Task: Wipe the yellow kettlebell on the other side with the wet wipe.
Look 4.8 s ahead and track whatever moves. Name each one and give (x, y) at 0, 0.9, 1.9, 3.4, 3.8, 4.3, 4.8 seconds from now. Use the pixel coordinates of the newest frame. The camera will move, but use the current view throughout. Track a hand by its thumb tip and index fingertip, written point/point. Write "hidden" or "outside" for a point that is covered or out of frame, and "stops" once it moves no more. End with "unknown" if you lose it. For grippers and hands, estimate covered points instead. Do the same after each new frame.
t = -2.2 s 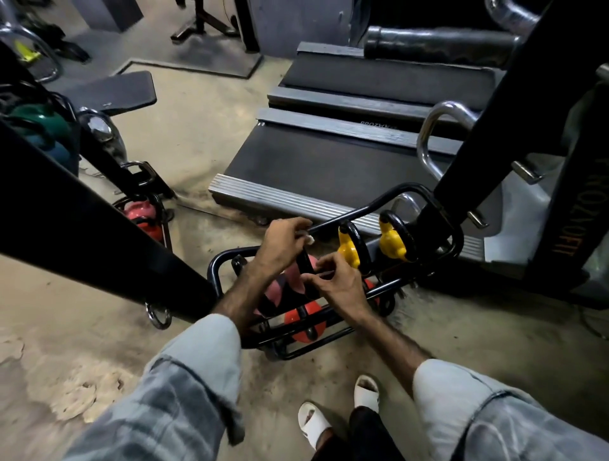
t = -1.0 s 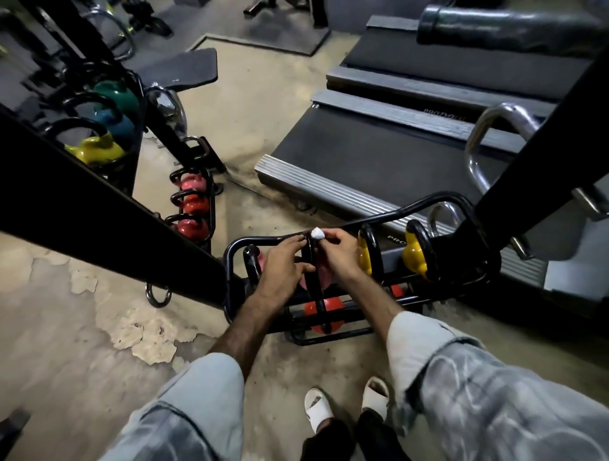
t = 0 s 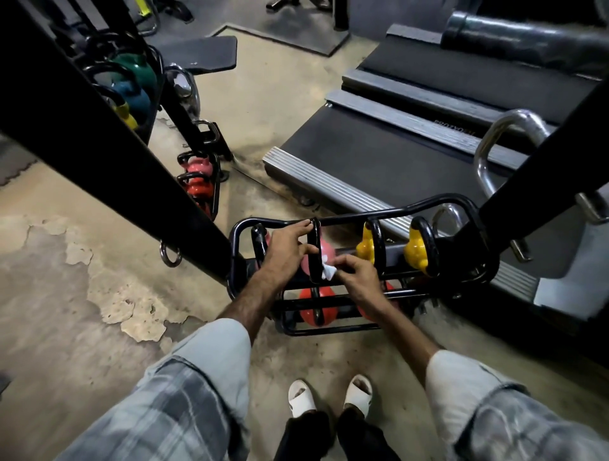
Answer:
white wet wipe: (328, 269) (398, 272) (388, 271) (368, 266) (370, 263) (378, 241) (381, 224)
left hand: (301, 250)/(308, 228) (330, 247)/(338, 238) (377, 243)/(381, 226) (373, 270)/(371, 262) (371, 261)/(370, 253) (383, 247)/(384, 240) (384, 234)/(385, 228)
right hand: (325, 269)/(326, 265) (406, 280)/(400, 269) (392, 270)/(389, 266) (385, 254)/(385, 245) (385, 263)/(385, 255) (374, 264)/(381, 247) (379, 264)/(384, 245)

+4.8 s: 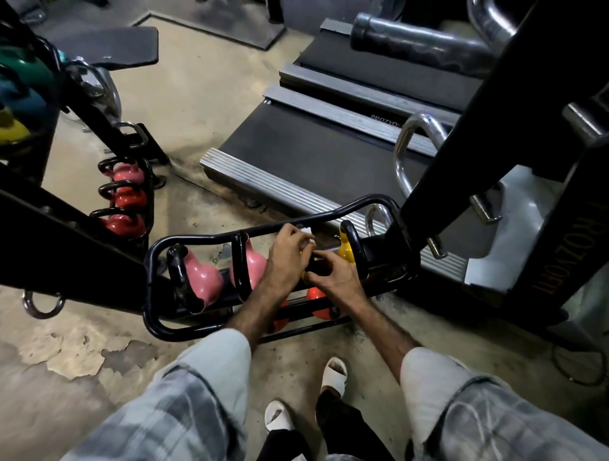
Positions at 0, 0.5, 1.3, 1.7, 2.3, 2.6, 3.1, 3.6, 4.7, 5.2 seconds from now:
white wet wipe: (306, 234) (301, 221) (296, 221) (314, 225) (309, 237) (309, 239) (316, 247) (321, 271) (367, 275) (360, 275)
left hand: (310, 243)/(311, 238) (304, 222)/(304, 220) (298, 215)/(292, 218) (304, 218)/(307, 225) (309, 251)/(305, 230) (308, 250)/(305, 232) (307, 249)/(303, 227) (308, 251)/(304, 228) (360, 248)/(355, 236) (360, 245)/(356, 235)
right hand: (307, 275)/(313, 254) (305, 267)/(312, 240) (303, 264)/(310, 238) (320, 226)/(319, 220) (305, 248)/(305, 239) (300, 252)/(298, 239) (316, 257)/(313, 250) (329, 276)/(318, 268) (366, 281)/(367, 278) (358, 275)/(368, 263)

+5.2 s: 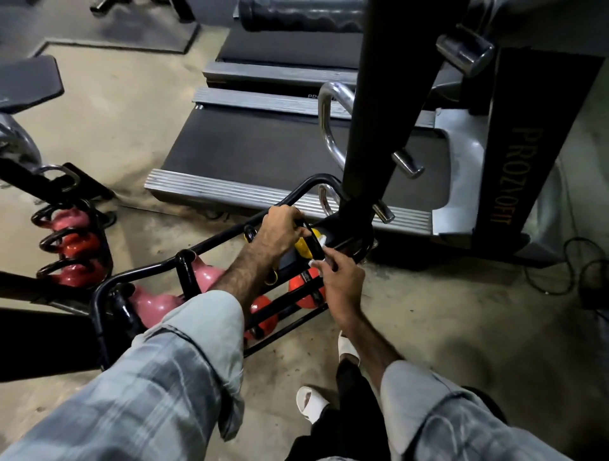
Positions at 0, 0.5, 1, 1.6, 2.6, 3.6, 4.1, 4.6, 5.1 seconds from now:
white wet wipe: (317, 260) (314, 258) (314, 256) (317, 248) (303, 231) (294, 222) (289, 232) (292, 231) (289, 227)
left hand: (308, 230)/(302, 222) (307, 234)/(303, 225) (309, 233)/(304, 222) (306, 232)/(301, 223) (325, 251)/(312, 243) (321, 250)/(310, 242) (318, 234)/(308, 238) (320, 230)/(312, 245) (320, 229)/(314, 241)
right hand: (315, 261)/(322, 246) (324, 266)/(321, 237) (317, 261)/(320, 243) (324, 257)/(319, 238) (312, 228)/(308, 226) (304, 222)/(302, 222) (290, 229)/(295, 222) (289, 224)/(285, 226) (291, 218)/(286, 220)

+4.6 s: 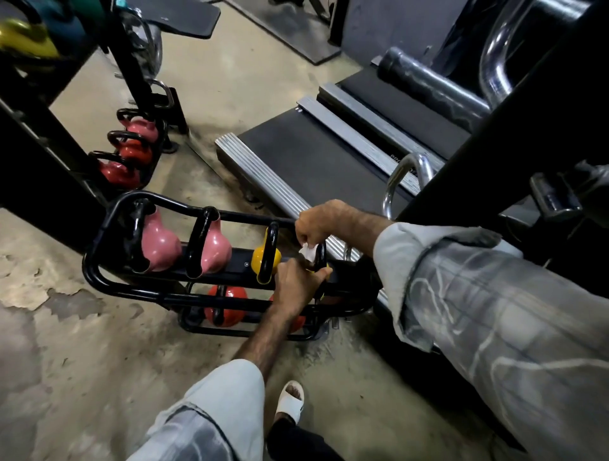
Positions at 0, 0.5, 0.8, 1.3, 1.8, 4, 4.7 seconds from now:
white wet wipe: (308, 252) (308, 247) (325, 234) (323, 241) (327, 245) (309, 269) (333, 284)
left hand: (333, 266)/(318, 275) (334, 265)/(322, 273) (328, 266)/(321, 269) (328, 265)/(320, 271) (328, 265)/(319, 273) (322, 255)/(325, 244) (317, 253)/(323, 245)
right hand: (310, 245)/(306, 244) (315, 241)/(310, 240) (324, 244)/(322, 242) (317, 249)/(307, 250) (325, 258)/(312, 254) (310, 298)/(313, 299) (335, 290)/(338, 283)

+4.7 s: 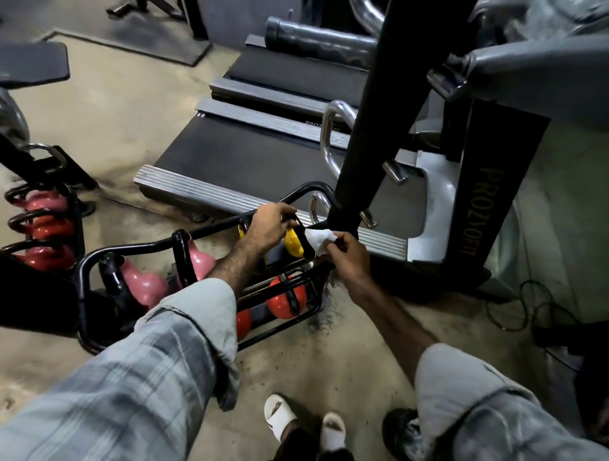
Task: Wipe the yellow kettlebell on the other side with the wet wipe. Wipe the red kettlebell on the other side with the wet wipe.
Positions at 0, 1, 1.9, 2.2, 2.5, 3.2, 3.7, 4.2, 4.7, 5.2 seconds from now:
white wet wipe: (320, 239) (230, 336) (224, 327) (229, 342) (234, 340) (218, 303) (210, 297) (207, 301) (214, 306) (215, 304)
left hand: (294, 222)/(295, 213) (206, 359)/(211, 353) (218, 323)/(221, 312) (217, 322)/(222, 313) (219, 321)/(222, 313) (223, 324)/(218, 312) (225, 324)/(220, 309) (225, 324)/(219, 309) (210, 304)/(209, 299) (211, 310)/(213, 302)
right hand: (324, 242)/(324, 236) (235, 339)/(228, 334) (223, 331)/(222, 327) (232, 343)/(232, 342) (236, 338)/(236, 339) (216, 305)/(215, 302) (209, 299)/(209, 300) (208, 300)/(206, 299) (216, 309)/(207, 304) (215, 320)/(218, 301)

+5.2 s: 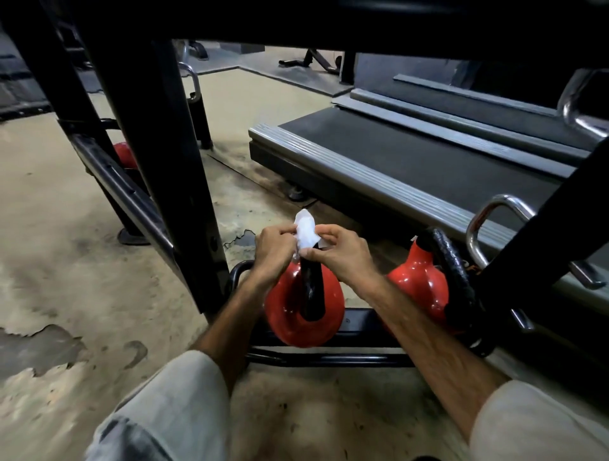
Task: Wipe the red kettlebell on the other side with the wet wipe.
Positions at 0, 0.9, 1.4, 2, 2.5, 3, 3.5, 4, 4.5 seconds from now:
white wet wipe: (306, 231) (295, 254) (302, 221) (308, 277) (310, 302) (351, 286) (320, 295) (318, 315) (295, 289)
left hand: (296, 238)/(303, 231) (305, 237)/(298, 255) (310, 226)/(302, 223) (312, 275)/(308, 275) (323, 311)/(312, 299) (326, 269)/(329, 281) (302, 273)/(312, 257) (315, 281)/(317, 251) (315, 283)/(317, 254)
right hand: (299, 253)/(315, 229) (301, 255)/(312, 232) (308, 259)/(310, 233) (322, 274)/(316, 249) (324, 291)/(320, 262) (349, 282)/(348, 275) (323, 294)/(318, 290) (323, 317)/(323, 310) (325, 292)/(311, 288)

